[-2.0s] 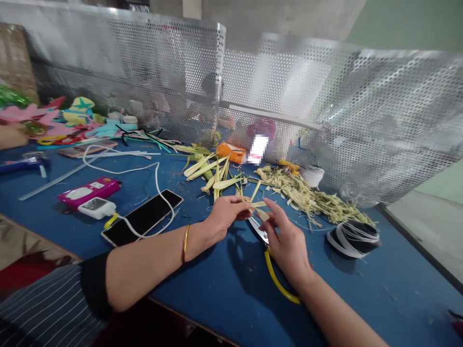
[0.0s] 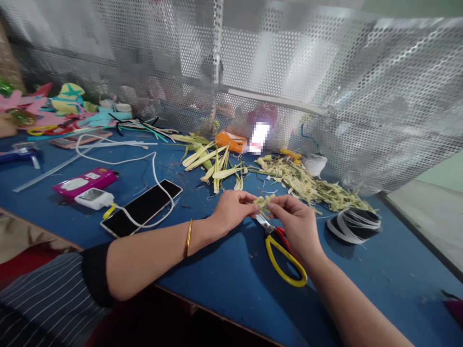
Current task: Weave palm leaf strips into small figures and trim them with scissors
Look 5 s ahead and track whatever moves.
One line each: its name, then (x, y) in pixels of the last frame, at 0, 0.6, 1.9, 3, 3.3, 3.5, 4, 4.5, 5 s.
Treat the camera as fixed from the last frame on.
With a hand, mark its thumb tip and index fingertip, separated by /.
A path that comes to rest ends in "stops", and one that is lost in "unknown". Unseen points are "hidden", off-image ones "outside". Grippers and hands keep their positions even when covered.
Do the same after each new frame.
small woven palm leaf figure: (262, 203) (262, 209) (267, 224) (263, 213) (257, 198) (258, 199) (260, 202) stops
left hand: (259, 209)/(261, 204) (259, 213)/(262, 209) (272, 233)/(259, 239) (270, 215)/(262, 223) (261, 205)/(262, 205) (267, 206)/(266, 206) (264, 207)/(268, 210) (264, 205)/(264, 202) (262, 200)/(262, 201)
right hand: (268, 203)/(269, 206) (264, 209)/(269, 206) (262, 205)/(265, 213) (274, 199)/(274, 206) (257, 209)/(258, 220) (256, 210)/(251, 216) (259, 211)/(258, 222) (256, 222)/(263, 238) (267, 203)/(268, 206)

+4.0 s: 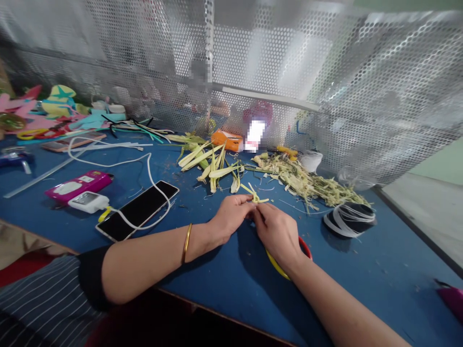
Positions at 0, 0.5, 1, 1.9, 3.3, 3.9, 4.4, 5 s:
small woven palm leaf figure: (256, 200) (256, 201) (258, 200) (256, 206) (257, 207) (259, 219) (260, 217) (260, 212)
left hand: (261, 205)/(264, 208) (260, 203)/(260, 200) (258, 198)/(258, 199) (259, 207)/(255, 213) (262, 200)/(257, 211) (268, 219)/(262, 228) (268, 224)/(265, 233) (264, 204)/(265, 220)
right hand: (255, 209)/(255, 219) (252, 219)/(260, 235) (263, 201)/(264, 203) (267, 211)/(271, 222) (263, 198)/(264, 208) (263, 201)/(267, 211) (257, 203)/(263, 215) (273, 189)/(270, 199)

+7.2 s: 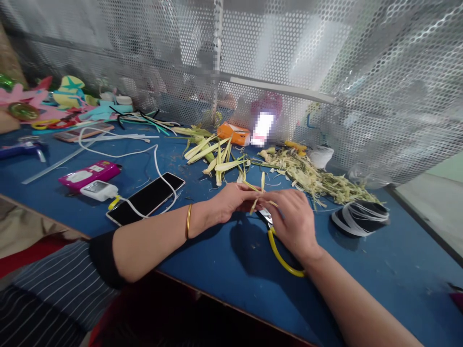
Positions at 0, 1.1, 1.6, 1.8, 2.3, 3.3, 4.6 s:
small woven palm leaf figure: (260, 195) (267, 210) (266, 204) (265, 203) (264, 202) (257, 198) (260, 203)
left hand: (264, 195)/(264, 195) (272, 213)/(267, 222) (271, 199)/(266, 212) (270, 198)/(263, 210) (270, 198)/(264, 208) (263, 199)/(263, 206) (263, 207)/(265, 206)
right hand: (267, 201)/(261, 202) (266, 197)/(270, 209) (289, 178)/(281, 187) (273, 187)/(269, 198) (271, 194)/(272, 192) (264, 205)/(260, 216) (268, 203)/(265, 210)

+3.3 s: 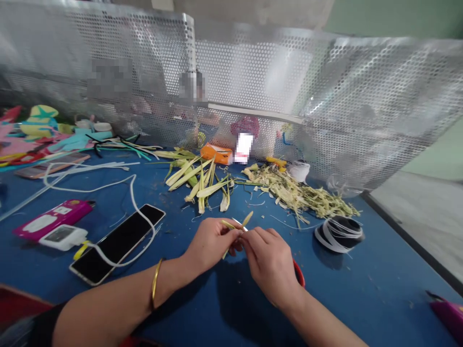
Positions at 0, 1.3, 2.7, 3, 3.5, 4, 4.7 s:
left hand: (245, 231)/(247, 236) (246, 238)/(248, 237) (240, 234)/(244, 232) (241, 235)/(247, 233) (245, 223)/(247, 234) (243, 222)/(236, 235) (250, 232)/(246, 244)
right hand: (247, 237)/(244, 249) (251, 235)/(249, 241) (242, 246)/(235, 247) (243, 250)/(235, 246) (246, 236)/(244, 241) (249, 230)/(250, 237) (244, 230)/(247, 239)

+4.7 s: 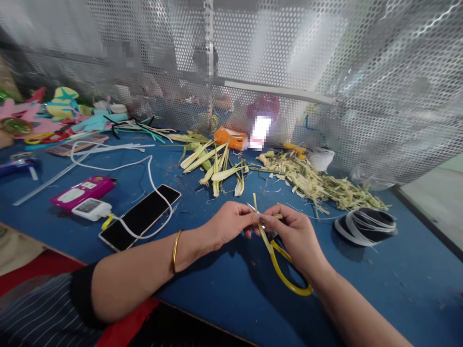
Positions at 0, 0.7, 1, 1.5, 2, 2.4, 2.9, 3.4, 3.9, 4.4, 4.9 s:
small woven palm leaf figure: (259, 218) (264, 214) (270, 212) (263, 215) (265, 210) (264, 213) (265, 214) (256, 217) (259, 225) stops
left hand: (267, 216)/(262, 228) (266, 216)/(262, 229) (269, 215)/(266, 222) (264, 217)/(264, 220) (258, 202)/(262, 210) (266, 216)/(265, 215) (267, 217)/(264, 218) (261, 208)/(260, 210) (265, 216)/(263, 218) (264, 217)/(265, 223) (266, 218)/(267, 226)
right hand: (261, 214)/(264, 222) (269, 211)/(267, 215) (273, 209)/(273, 213) (266, 212)/(267, 216) (271, 208)/(271, 211) (269, 209)/(268, 212) (269, 213)/(270, 215) (264, 218)/(260, 220) (265, 213)/(265, 215) (266, 211)/(269, 219) (267, 211)/(267, 214)

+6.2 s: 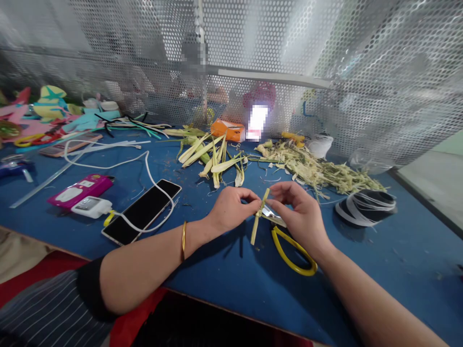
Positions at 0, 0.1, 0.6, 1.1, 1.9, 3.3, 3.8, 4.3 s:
small woven palm leaf figure: (260, 212) (261, 211) (257, 217) (257, 219) (258, 214) (260, 200) (260, 207) (258, 199)
left hand: (260, 202)/(262, 207) (259, 202)/(262, 207) (261, 209)/(263, 214) (262, 212)/(262, 217) (262, 209)/(264, 211) (266, 200)/(267, 202) (266, 205)/(264, 209) (260, 196)/(261, 202)
right hand: (267, 199)/(269, 192) (271, 199)/(269, 191) (264, 209)/(264, 214) (263, 213)/(266, 216) (267, 208)/(267, 216) (274, 199)/(269, 202) (273, 203)/(271, 212) (271, 194)/(270, 193)

